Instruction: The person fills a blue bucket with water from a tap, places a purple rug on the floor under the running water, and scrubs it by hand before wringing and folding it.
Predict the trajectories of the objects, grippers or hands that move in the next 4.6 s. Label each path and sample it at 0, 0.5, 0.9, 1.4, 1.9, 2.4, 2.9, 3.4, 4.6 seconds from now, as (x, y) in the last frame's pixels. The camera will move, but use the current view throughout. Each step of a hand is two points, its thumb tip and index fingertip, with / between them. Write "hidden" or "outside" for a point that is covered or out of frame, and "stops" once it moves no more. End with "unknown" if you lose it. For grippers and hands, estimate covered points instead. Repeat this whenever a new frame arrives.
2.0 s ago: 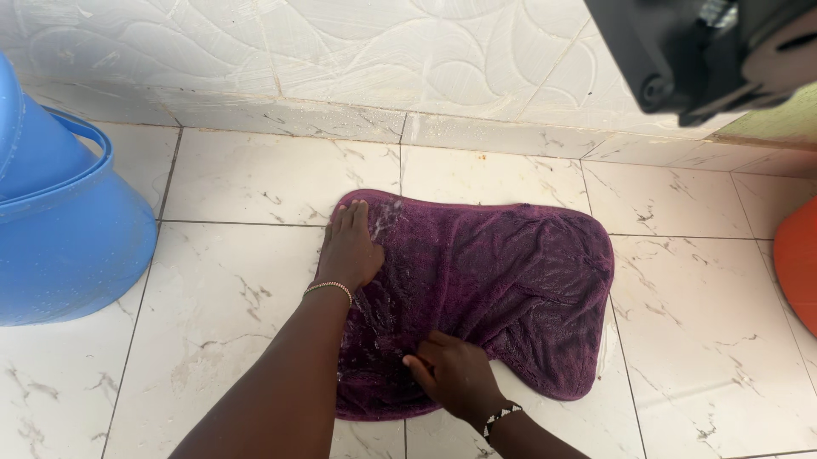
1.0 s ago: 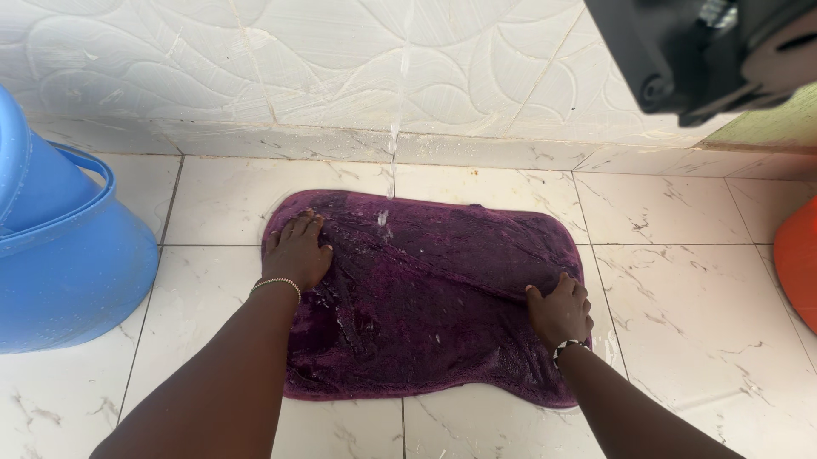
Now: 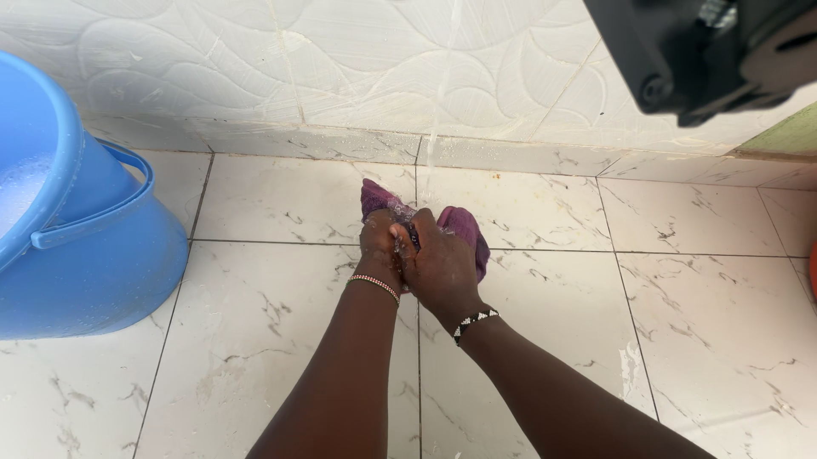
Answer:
purple rug with beige backing: (428, 233) (429, 243) (428, 259) (426, 242) (423, 251) (437, 242) (435, 238) (407, 246) (397, 267)
left hand: (417, 204)/(402, 219) (389, 202)/(345, 209) (408, 250)/(394, 220) (402, 224)/(385, 200) (397, 179)/(415, 207) (417, 223)/(406, 230) (390, 164)/(390, 182) (396, 224)/(386, 213) (400, 224)/(387, 229)
right hand: (398, 227)/(418, 235) (479, 207)/(488, 231) (415, 260)/(428, 227) (428, 234)/(445, 204) (410, 192)/(405, 208) (426, 220)/(429, 237) (442, 197)/(468, 213) (403, 235)/(413, 212) (424, 232)/(448, 241)

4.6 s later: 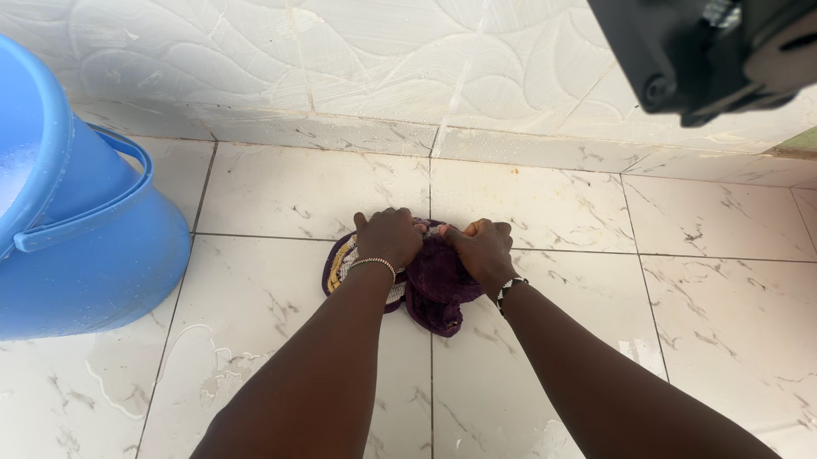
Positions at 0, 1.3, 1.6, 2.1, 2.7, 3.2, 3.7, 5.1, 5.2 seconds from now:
purple rug with beige backing: (415, 270) (404, 238) (434, 225) (424, 279) (418, 267) (427, 239) (467, 271) (406, 228) (404, 240)
left hand: (420, 226)/(405, 231) (369, 322)/(375, 307) (366, 279)/(363, 269) (316, 254)/(322, 264) (413, 237)/(391, 259) (429, 203)/(428, 212) (411, 191)/(445, 214) (349, 258)/(333, 239) (348, 273)/(330, 251)
right hand: (445, 235)/(469, 245) (510, 286)/(505, 271) (566, 237)/(563, 234) (539, 276)/(536, 276) (430, 257)/(443, 245) (433, 215)/(446, 232) (453, 241)/(449, 210) (483, 290)/(484, 239) (475, 299)/(475, 262)

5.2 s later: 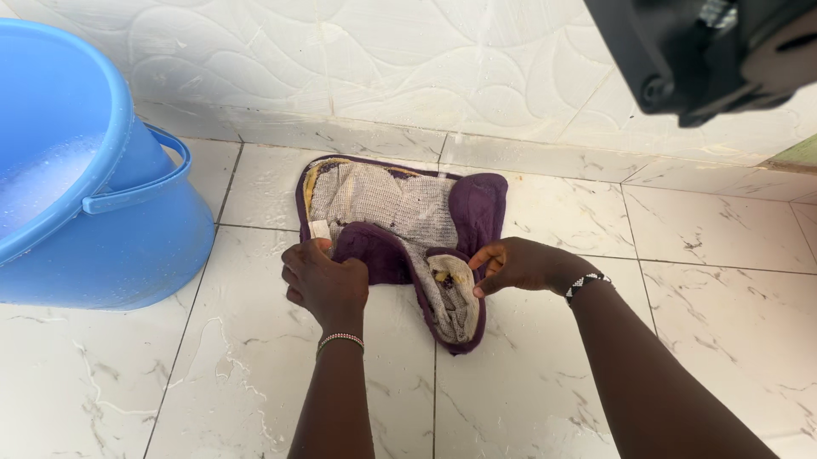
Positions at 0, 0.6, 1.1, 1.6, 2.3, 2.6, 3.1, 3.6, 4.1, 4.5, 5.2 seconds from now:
purple rug with beige backing: (406, 236) (402, 245) (431, 275) (431, 278) (437, 269) (431, 238) (489, 248) (509, 305) (501, 309) (513, 307) (541, 302)
left hand: (351, 265)/(335, 244) (358, 287)/(363, 264) (326, 369)/(318, 343) (360, 238)/(356, 205) (420, 265)/(395, 231) (417, 218)/(393, 182) (443, 265)/(413, 229) (391, 317)/(357, 288) (413, 322)/(371, 293) (415, 313)/(375, 270) (399, 305)/(381, 264)
right hand: (472, 293)/(474, 261) (486, 289)/(499, 296) (584, 294)/(616, 306) (494, 271)/(498, 261) (446, 277)/(470, 243) (444, 231)/(469, 195) (546, 268)/(571, 231) (574, 323)/(591, 303) (443, 246)/(442, 213) (486, 171)/(491, 157) (527, 217)/(523, 229)

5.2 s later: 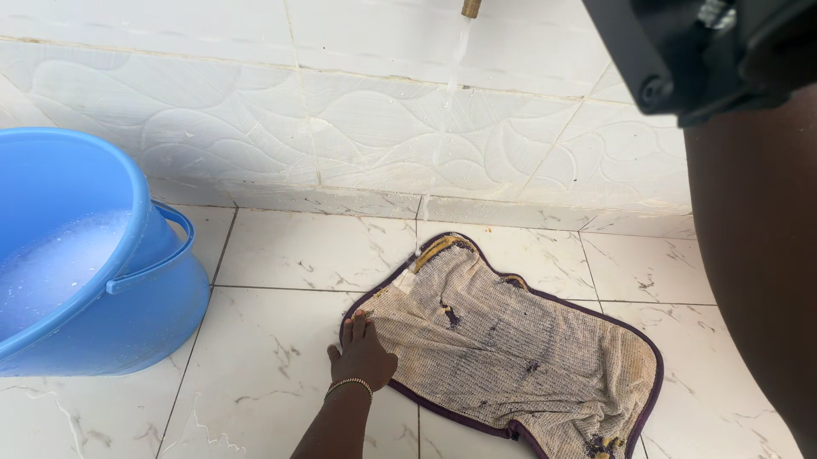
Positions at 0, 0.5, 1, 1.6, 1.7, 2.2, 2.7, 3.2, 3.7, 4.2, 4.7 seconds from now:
purple rug with beige backing: (508, 351) (508, 351) (508, 351) (504, 350) (501, 353) (483, 337) (516, 365) (400, 321) (401, 316) (481, 325) (472, 324)
left hand: (383, 359)/(365, 320) (384, 356)/(365, 319) (387, 359)/(367, 319) (398, 344)/(367, 316) (397, 340)/(366, 311) (382, 279)/(376, 244) (482, 382)/(455, 343) (348, 279)/(340, 248) (364, 364)/(326, 350) (365, 317)/(348, 286) (378, 342)/(350, 307)
right hand: (489, 277)/(489, 286) (498, 260)/(491, 274) outside (435, 349)/(427, 321) (431, 342)/(425, 314) (493, 315)/(483, 280) (526, 333)/(550, 319) (433, 318)/(427, 295) (466, 306)/(468, 274) (606, 334)/(620, 342) (416, 327)/(412, 295)

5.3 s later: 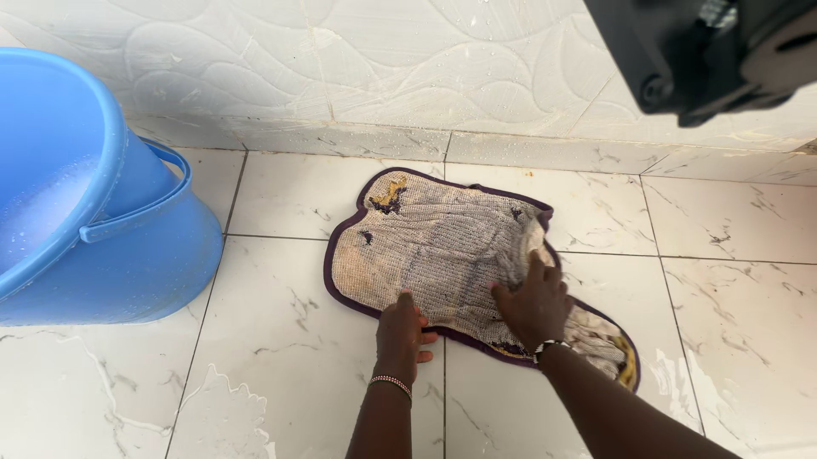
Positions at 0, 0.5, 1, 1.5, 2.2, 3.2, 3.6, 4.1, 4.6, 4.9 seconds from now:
purple rug with beige backing: (466, 268) (400, 245) (437, 286) (435, 302) (462, 250) (440, 279) (417, 300) (423, 298) (430, 298) (443, 257)
left hand: (405, 294)/(419, 312) (389, 224)/(409, 237) (480, 285)/(464, 284) (413, 241)/(419, 237) (407, 178)/(386, 165) (405, 201)/(400, 220) (404, 294)/(397, 289) (396, 266)/(387, 267) (393, 225)/(413, 246) (411, 181)/(419, 196)
right hand: (493, 287)/(533, 258) (370, 303)/(387, 284) (444, 267)/(459, 223) (388, 324)/(385, 302) (522, 155)/(526, 141) (463, 221)/(477, 221) (418, 312)/(421, 300) (437, 261)/(436, 276) (405, 242)/(431, 248) (448, 187)/(458, 209)

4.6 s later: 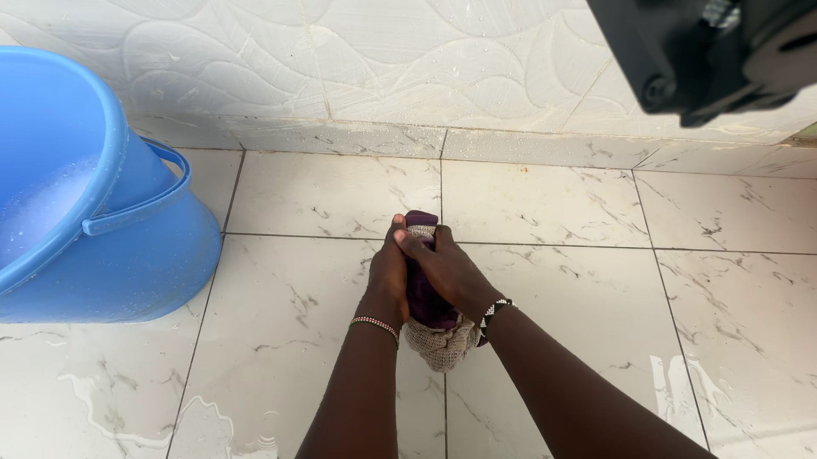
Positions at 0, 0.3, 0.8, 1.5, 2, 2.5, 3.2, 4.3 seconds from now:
purple rug with beige backing: (430, 293) (443, 252) (435, 173) (425, 156) (421, 157) (425, 153) (434, 155) (429, 138)
left hand: (393, 220)/(413, 241) (411, 176)/(419, 191) (476, 74)/(449, 82) outside/(474, 27) outside/(470, 21) outside/(425, 14) (484, 1)/(462, 39) outside
right hand: (405, 237)/(430, 243) (449, 182)/(457, 204) outside outside outside outside outside outside

